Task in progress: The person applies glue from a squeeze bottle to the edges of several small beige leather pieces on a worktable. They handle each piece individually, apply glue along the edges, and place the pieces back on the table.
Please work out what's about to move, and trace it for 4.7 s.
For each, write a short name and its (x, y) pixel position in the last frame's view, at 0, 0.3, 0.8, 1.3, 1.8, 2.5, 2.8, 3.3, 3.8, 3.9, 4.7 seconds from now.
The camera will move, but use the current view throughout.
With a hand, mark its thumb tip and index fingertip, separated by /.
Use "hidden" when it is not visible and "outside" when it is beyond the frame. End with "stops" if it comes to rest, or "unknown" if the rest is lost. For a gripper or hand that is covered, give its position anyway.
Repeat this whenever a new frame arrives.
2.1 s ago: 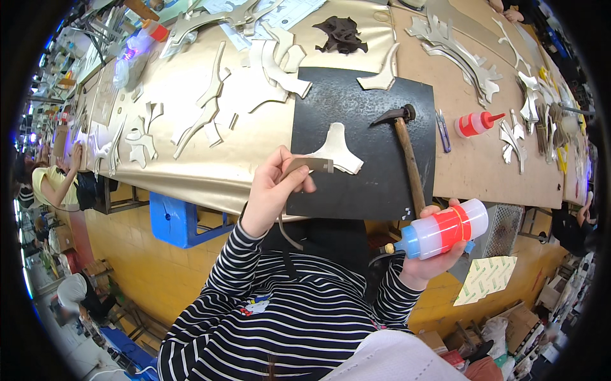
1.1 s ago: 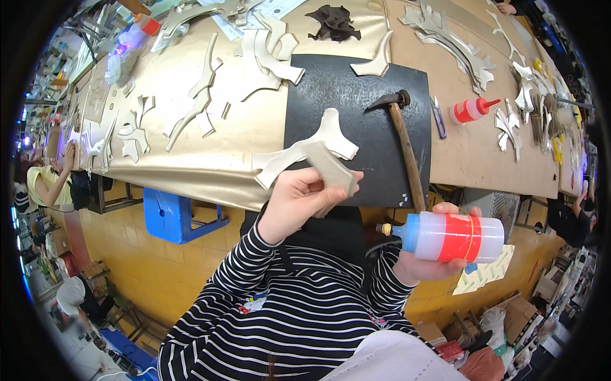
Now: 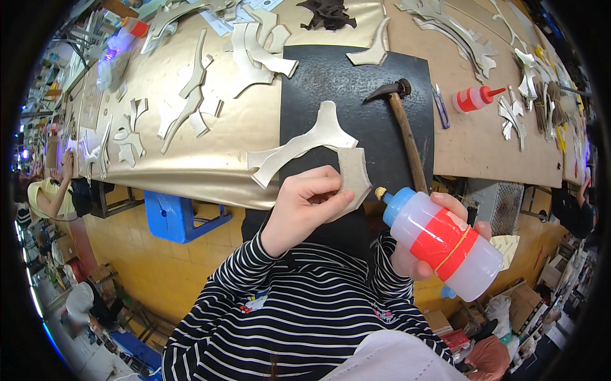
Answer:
glue squeeze bottle with blue cap and red label: (440, 242) (438, 242) (431, 240) (435, 247) (428, 245) (432, 249) (432, 250) (426, 239) (439, 233) (425, 236) (441, 239)
left hand: (349, 196)/(337, 200) (348, 196)/(334, 200) (346, 197)/(334, 200) (345, 199)/(346, 192) (346, 194)/(340, 195) (344, 191)/(344, 190) (344, 192)/(344, 190) (341, 193)/(337, 193) (342, 192)/(340, 191) (341, 190)/(339, 190) (342, 196)/(343, 197)
right hand: (400, 276)/(485, 226) (392, 278)/(482, 226) (395, 282)/(479, 219) (403, 287)/(497, 222) (396, 292)/(477, 221) (388, 291)/(476, 230) (381, 288)/(471, 238) (394, 285)/(476, 213) (427, 278)/(489, 221) (411, 283)/(482, 211) (394, 281)/(487, 224)

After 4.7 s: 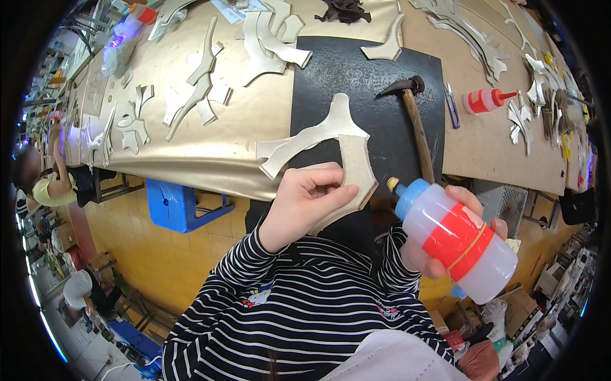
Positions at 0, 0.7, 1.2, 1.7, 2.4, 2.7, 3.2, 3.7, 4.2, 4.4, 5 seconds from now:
glue squeeze bottle with blue cap and red label: (453, 238) (472, 225) (476, 234) (478, 232) (466, 221) (464, 224) (393, 207) (399, 213) (465, 234) (457, 241) (455, 248)
curved beige leather strip: (358, 172) (327, 161) (376, 29) (381, 35) (372, 41) stops
Y-shaped beige leather piece: (330, 128) (330, 128) (330, 128) (330, 128) (335, 129) (325, 120) (257, 112) (265, 112) (285, 114) stops
left hand: (353, 190)/(354, 192) (320, 144)/(341, 140) (384, 25)/(381, 19) (380, 35)/(370, 25) (327, 143)/(323, 121) (319, 133)/(312, 113) (266, 115)/(260, 99) (291, 124)/(275, 103) (354, 174)/(352, 157) (357, 181)/(355, 165) (354, 189)/(359, 175)
right hand: (404, 278)/(498, 225) (482, 246)/(497, 204) (486, 252)/(494, 216) (489, 247)/(493, 214) (478, 238)/(483, 198) (476, 242)/(481, 198) (419, 211)/(381, 165) (425, 218)/(389, 162) (468, 264)/(498, 213) (450, 280)/(507, 256) (410, 284)/(500, 239)

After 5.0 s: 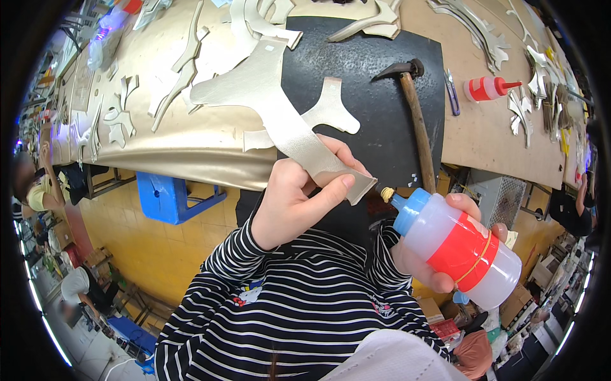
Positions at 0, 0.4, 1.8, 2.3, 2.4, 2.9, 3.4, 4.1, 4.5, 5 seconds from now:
glue squeeze bottle with blue cap and red label: (457, 248) (449, 248) (448, 248) (444, 248) (444, 248) (441, 251) (438, 252) (430, 261) (433, 263) (441, 252)
Y-shaped beige leather piece: (267, 98) (266, 100) (265, 103) (265, 102) (265, 102) (262, 103) (259, 104) stops
left hand: (348, 180)/(354, 165) (349, 181)/(348, 164) (347, 181)/(350, 165) (347, 183)/(346, 164) (347, 183)/(346, 164) (345, 182)/(344, 162) (343, 178)/(343, 159) (340, 170)/(338, 153) (340, 170)/(339, 151) (343, 176)/(345, 157)
right hand: (408, 285)/(505, 239) (396, 289)/(500, 230) (417, 301)/(490, 215) (422, 303)/(490, 209) (420, 301)/(487, 208) (401, 304)/(474, 221) (397, 305)/(471, 224) (387, 313)/(475, 236) (390, 310)/(471, 237) (394, 296)/(482, 234)

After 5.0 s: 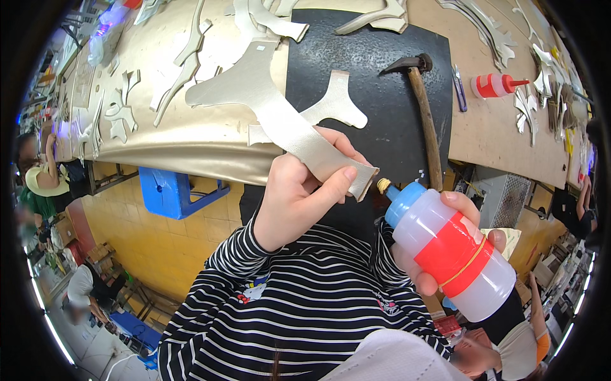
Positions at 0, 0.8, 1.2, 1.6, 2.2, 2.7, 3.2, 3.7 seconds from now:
glue squeeze bottle with blue cap and red label: (451, 251) (451, 176) (416, 139) (416, 137) (410, 134) (415, 153) (424, 192) (456, 185)
Y-shaped beige leather piece: (264, 101) (256, 78) outside outside outside stops
Y-shaped beige leather piece: (332, 106) (332, 106) (332, 106) (332, 106) (332, 106) (340, 114) (365, 130) (314, 91)
left hand: (352, 171)/(354, 152) (331, 130)/(338, 108) (380, 17)/outside (365, 9)/outside (323, 66)/(324, 53) (311, 115)/(306, 110) (363, 139)/(366, 134) (348, 186)/(356, 173)
right hand: (402, 295)/(491, 233) (462, 198)/(460, 143) (441, 145)/(414, 115) (441, 141)/(412, 114) (433, 137)/(402, 111) (439, 159)/(408, 121) (466, 209)/(414, 136) (498, 210)/(464, 126)

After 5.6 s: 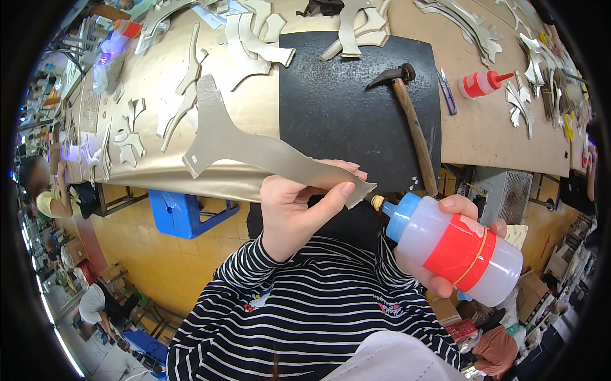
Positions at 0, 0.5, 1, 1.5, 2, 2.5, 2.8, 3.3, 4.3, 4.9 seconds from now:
glue squeeze bottle with blue cap and red label: (455, 248) (456, 246) (453, 247) (454, 245) (444, 245) (441, 247) (440, 248) (436, 246) (449, 225) (487, 189)
Y-shaped beige leather piece: (243, 149) (242, 146) (243, 147) (245, 149) (240, 150) (239, 150) (241, 151) (236, 152) (247, 139) (288, 132)
left hand: (348, 187)/(352, 178) (349, 185)/(354, 175) (350, 185)/(354, 174) (346, 185)/(351, 175) (347, 184)/(350, 172) (345, 182)/(349, 168) (345, 181)/(349, 170) (346, 179)/(350, 168) (332, 163)/(331, 145) (313, 154)/(312, 142)
right hand: (432, 302)/(507, 238) (432, 300)/(506, 234) (428, 300)/(502, 231) (427, 298)/(501, 229) (421, 297)/(496, 225) (418, 299)/(494, 226) (417, 298)/(491, 223) (420, 296)/(486, 219) (482, 266)/(467, 176) (503, 187)/(484, 161)

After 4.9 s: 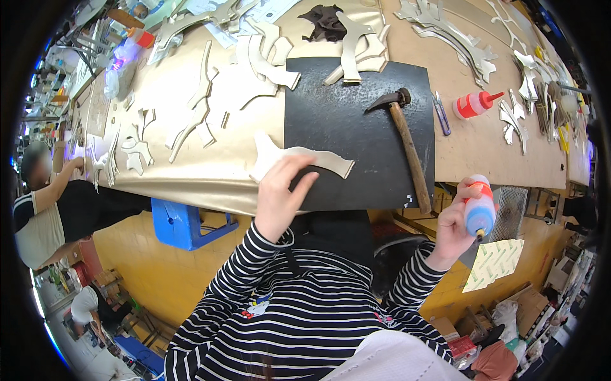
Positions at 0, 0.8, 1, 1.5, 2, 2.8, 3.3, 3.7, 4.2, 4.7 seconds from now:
glue squeeze bottle with blue cap and red label: (479, 207) (487, 171) (487, 169) (487, 169) (487, 169) (487, 169) (491, 167) (494, 140) (499, 125) (498, 123)
Y-shaped beige leather piece: (291, 155) (324, 11) (336, 8) (346, 19) (340, 25) stops
left hand: (314, 176)/(313, 165) (334, 2)/outside (339, 4)/(346, 1) (337, 11)/(337, 6) (316, 205)/(331, 154) unknown
right hand: (495, 204)/(476, 181) (487, 178)/(462, 155) (462, 181)/(445, 167) (448, 176)/(432, 166) (461, 192)/(478, 200) (491, 202)/(503, 208) (472, 159)/(500, 162) (480, 130)/(499, 132) (484, 123)/(505, 128) (467, 107)/(484, 102)

